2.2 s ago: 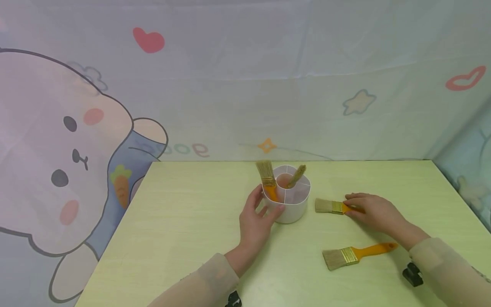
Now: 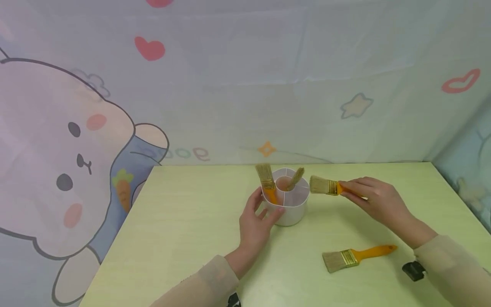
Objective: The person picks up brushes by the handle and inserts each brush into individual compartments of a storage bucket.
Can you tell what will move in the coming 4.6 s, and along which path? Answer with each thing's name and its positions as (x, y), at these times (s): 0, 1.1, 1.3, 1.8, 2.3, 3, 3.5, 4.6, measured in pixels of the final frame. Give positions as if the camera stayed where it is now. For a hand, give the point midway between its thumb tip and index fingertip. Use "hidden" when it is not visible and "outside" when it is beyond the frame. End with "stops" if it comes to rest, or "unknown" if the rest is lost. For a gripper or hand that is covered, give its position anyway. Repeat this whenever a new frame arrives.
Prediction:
orange-handled paintbrush: (343, 188) (308, 179) (305, 179) (303, 177) (302, 180) (297, 174) (297, 181) (291, 190)
right hand: (334, 189) (305, 185) (303, 185) (299, 182) (299, 184) (295, 179) (295, 185) (292, 194)

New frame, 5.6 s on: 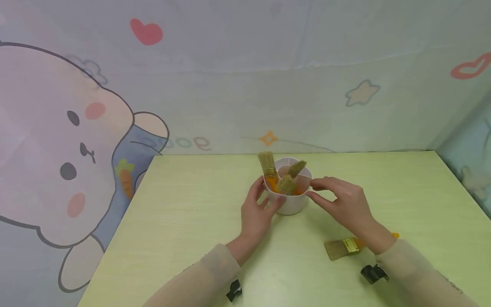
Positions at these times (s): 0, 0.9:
right hand: (303, 188) (323, 182)

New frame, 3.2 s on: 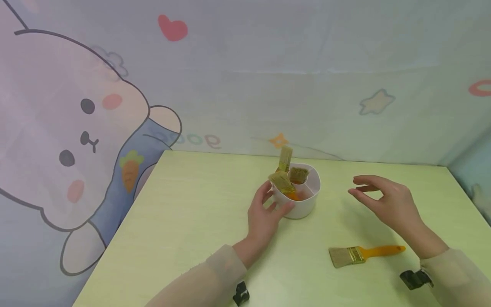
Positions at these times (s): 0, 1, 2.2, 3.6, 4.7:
right hand: (345, 185) (345, 186) (344, 205) (349, 236) (348, 240)

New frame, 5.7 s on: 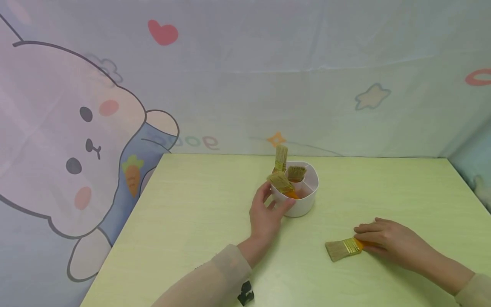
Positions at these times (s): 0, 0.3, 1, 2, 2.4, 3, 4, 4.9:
orange-handled paintbrush: (361, 244) (362, 243) (360, 236) (357, 197) (352, 180) (334, 157) (310, 156) (311, 166)
right hand: (348, 238) (351, 238) (350, 230) (350, 198) (342, 181) (329, 163) (305, 161) (306, 171)

